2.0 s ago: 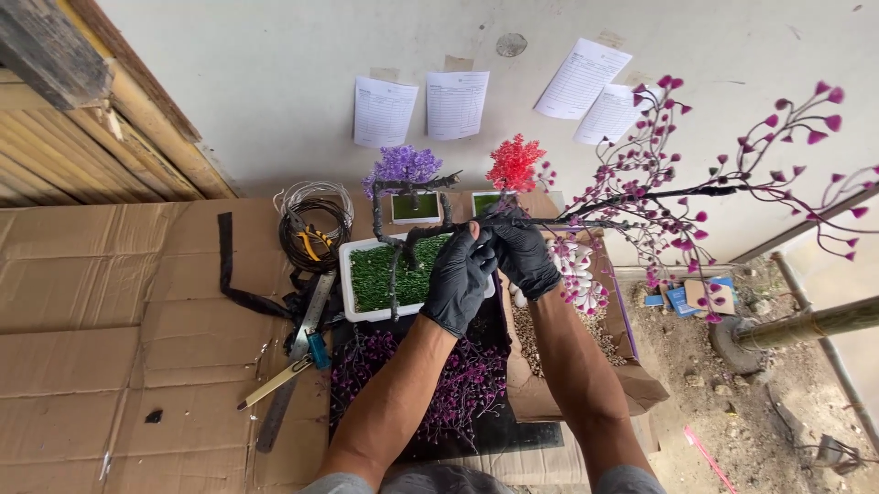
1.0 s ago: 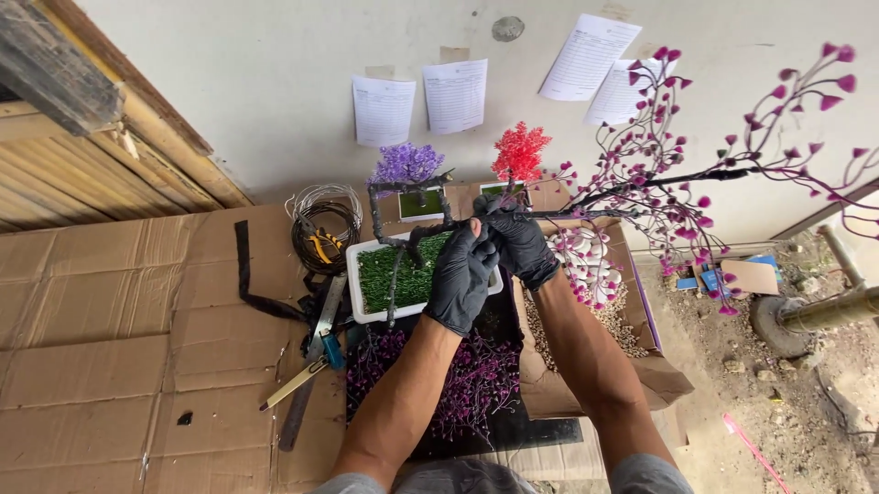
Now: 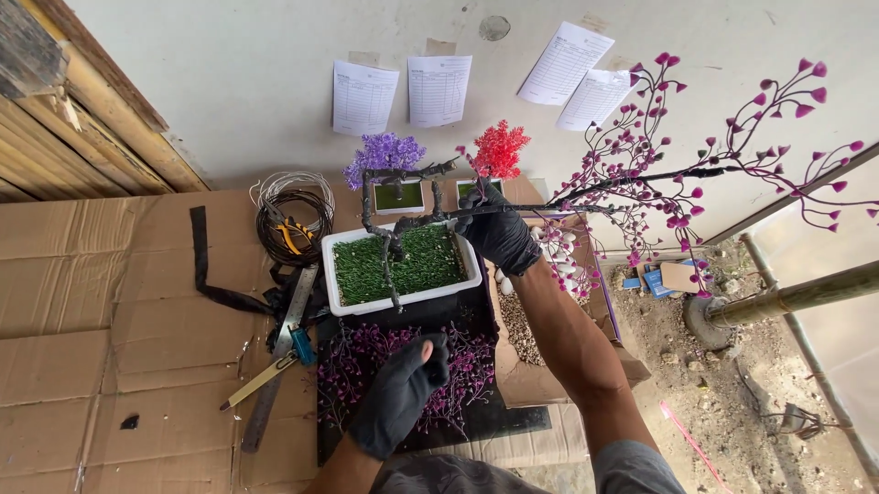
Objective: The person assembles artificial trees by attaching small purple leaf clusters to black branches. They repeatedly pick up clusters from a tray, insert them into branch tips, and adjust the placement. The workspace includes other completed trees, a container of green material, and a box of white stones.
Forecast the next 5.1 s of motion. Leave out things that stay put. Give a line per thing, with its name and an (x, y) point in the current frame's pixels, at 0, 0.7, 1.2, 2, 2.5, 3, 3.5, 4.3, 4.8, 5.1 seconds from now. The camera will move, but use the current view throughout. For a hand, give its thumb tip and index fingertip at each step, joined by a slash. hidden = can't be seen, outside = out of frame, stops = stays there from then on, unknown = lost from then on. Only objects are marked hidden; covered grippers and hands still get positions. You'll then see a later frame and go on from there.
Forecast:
left hand: (424, 346)/(442, 347) (348, 398)/(372, 383) (340, 409)/(356, 395) (369, 432)/(381, 420) (343, 421)/(330, 407) (367, 391)/(352, 372) (413, 392)/(397, 362) (369, 394)/(374, 387) (374, 402)/(384, 395) (395, 407)/(398, 404)
right hand: (479, 180)/(473, 190) (515, 193)/(490, 213) (485, 293)/(485, 276) (489, 261)/(511, 220) (443, 421)/(446, 409) (447, 423)/(454, 423) (457, 407)/(466, 411) (444, 398)/(450, 380) (417, 389)/(412, 363) (399, 376)/(390, 367)

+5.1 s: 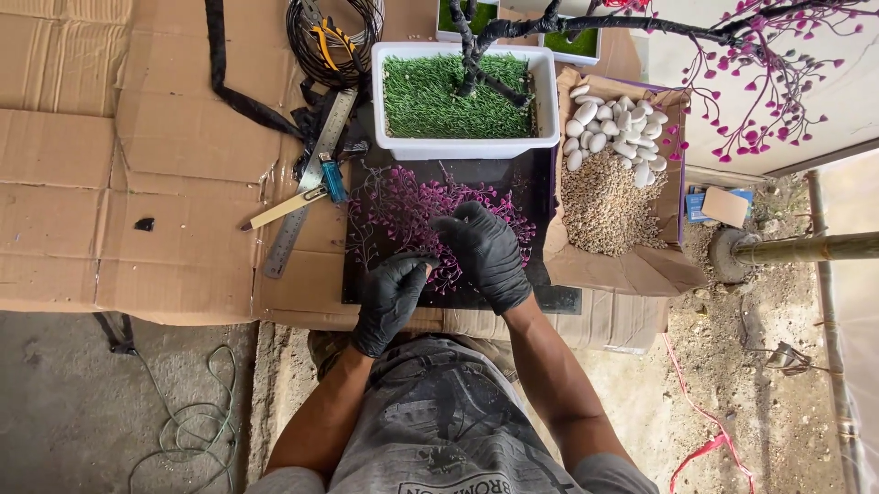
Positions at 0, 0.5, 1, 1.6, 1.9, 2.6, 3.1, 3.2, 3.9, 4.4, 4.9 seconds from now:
purple leaf sprig: hidden hidden hidden hidden hidden hidden hidden hidden (446, 222) (490, 210) (477, 207)
left hand: (434, 263)/(437, 261) (430, 254)/(428, 239) (451, 223)/(456, 208) (426, 224)/(428, 214) (404, 222)/(406, 205) (397, 209)/(396, 197) (404, 221)/(404, 210) (398, 220)/(398, 208) (428, 245)/(425, 230) (422, 215)/(414, 208) (441, 220)/(439, 219)
right hand: (442, 233)/(435, 222) (490, 205)/(492, 210) (482, 219)/(482, 219) (507, 201)/(503, 210) (471, 223)/(468, 225) (496, 213)/(522, 187) (463, 265)/(472, 248) (468, 260)/(473, 248) (450, 267)/(455, 271) (462, 243)/(467, 249) (451, 246)/(453, 250)

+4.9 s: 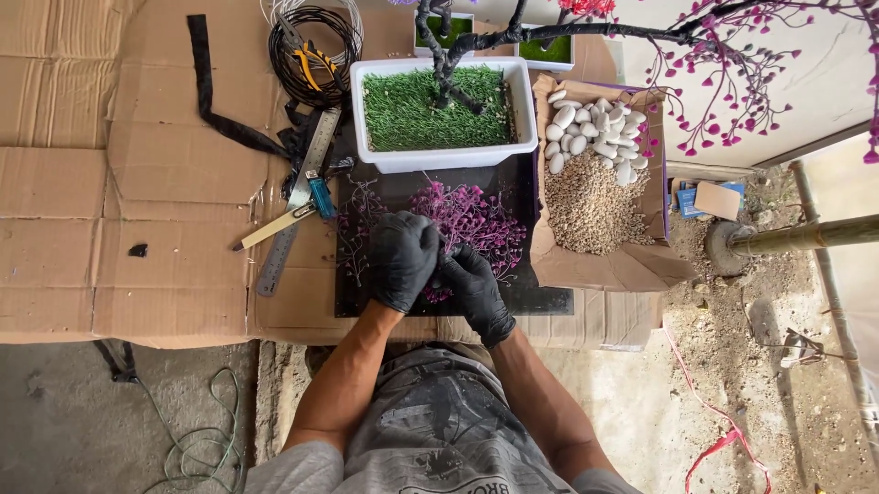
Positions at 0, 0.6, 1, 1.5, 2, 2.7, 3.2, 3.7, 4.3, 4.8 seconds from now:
purple leaf sprig: (464, 214) (497, 219) (511, 211) (515, 203) (489, 202) (479, 205) (508, 238) (539, 276) (591, 230) (575, 180)
left hand: (430, 229)/(427, 228) (412, 226)/(415, 228) (384, 247)/(370, 222) (414, 259)/(405, 241) (457, 253)/(461, 241) (463, 260)/(470, 251) (467, 250)/(468, 248) (483, 263)/(483, 259) (542, 188)/(547, 182) (560, 120)/(567, 114)
right hand: (442, 254)/(444, 258) (464, 249)/(469, 253) (471, 249)/(476, 249) (476, 246)/(482, 243) (460, 247)/(479, 237) (458, 256)/(481, 243) (463, 262)/(480, 254) (476, 259)/(490, 248) (531, 196)/(548, 187) (505, 262)/(505, 252)

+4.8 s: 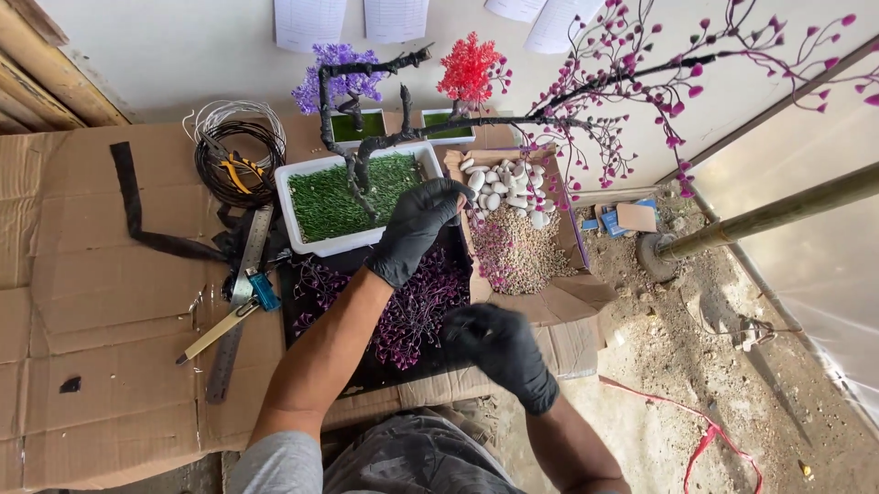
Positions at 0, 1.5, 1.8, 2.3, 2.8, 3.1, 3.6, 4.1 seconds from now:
purple leaf sprig: (490, 243) (499, 202) (496, 200) (494, 200) (491, 201) (489, 202) (483, 206) (479, 208)
left hand: (466, 196)/(471, 190) (487, 136)/(493, 111) (484, 127)/(487, 108) (484, 124)/(487, 109) (484, 124)/(487, 110) (486, 125)/(488, 114) (482, 123)/(487, 111) (484, 115)/(485, 113)
right hand: (446, 326)/(444, 317) (510, 137)/(511, 137) (508, 131)/(509, 133) (509, 134)/(509, 134) (505, 130)/(506, 132) (500, 129)/(504, 132) (497, 125)/(496, 132) (498, 127)/(496, 131)

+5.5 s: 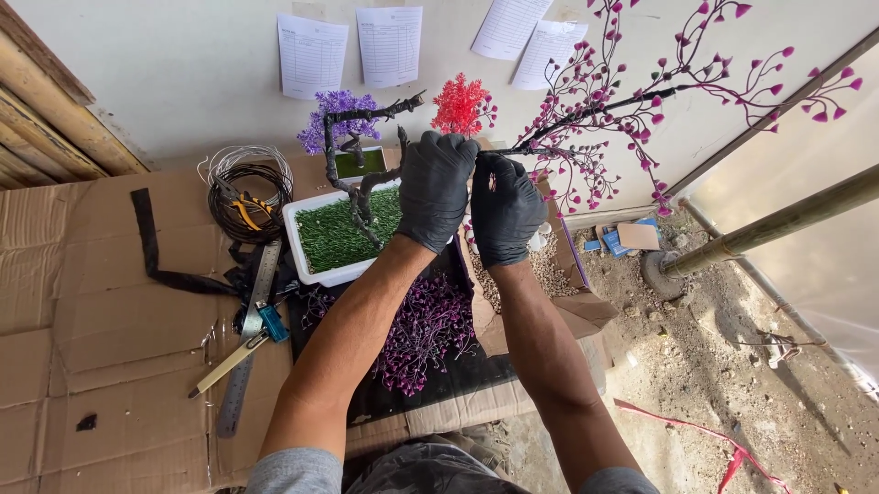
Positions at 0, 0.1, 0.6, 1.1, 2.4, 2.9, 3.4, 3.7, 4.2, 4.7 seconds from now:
purple leaf sprig: (468, 231) (468, 231) (471, 229) (511, 210) (511, 210) (511, 210) (511, 210) (511, 210) (517, 206) (512, 200)
left hand: (463, 160)/(470, 150) (464, 159)/(471, 151) (461, 163)/(475, 148) (468, 197)/(466, 194) (290, 418)/(278, 401) (322, 400)/(296, 368) (319, 395)/(297, 366) (319, 392)/(300, 365) stops
right hand: (483, 155)/(483, 159) (483, 155)/(482, 158) (480, 168)/(491, 158) (505, 275)/(535, 256) (428, 417)/(430, 403) (524, 301)/(521, 285) (577, 170)/(565, 158) (575, 166)/(561, 154) (547, 176)/(536, 160) (529, 159)/(516, 143)

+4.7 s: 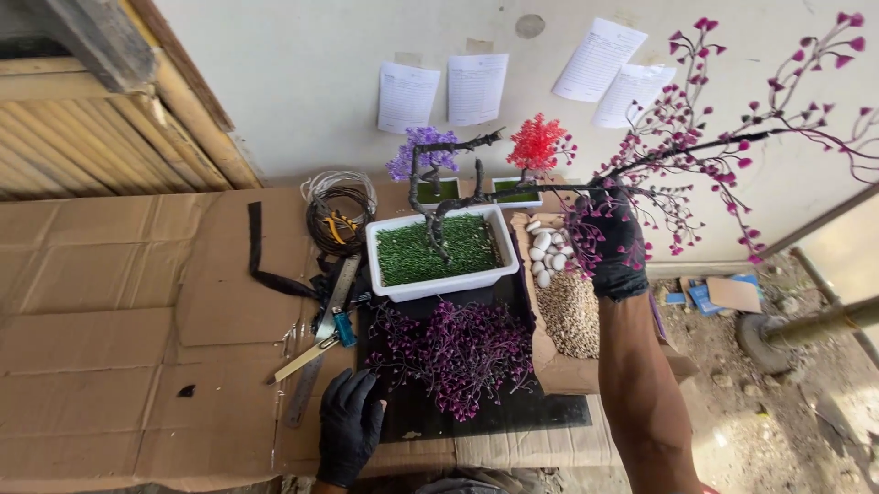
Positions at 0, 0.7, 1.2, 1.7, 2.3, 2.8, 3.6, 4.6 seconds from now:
left hand: (382, 400)/(372, 374) (384, 404)/(375, 378) (383, 404)/(374, 379) (383, 406)/(374, 379) (383, 406)/(375, 383) (382, 406)/(376, 386) (380, 402)/(373, 385) (393, 368)/(389, 365)
right hand: (609, 200)/(596, 184) (583, 196)/(573, 183) (573, 193)/(563, 179) (547, 205)/(541, 191) (517, 205)/(512, 185) (499, 211)/(498, 186) (465, 338)/(461, 321) (482, 371)/(485, 359)

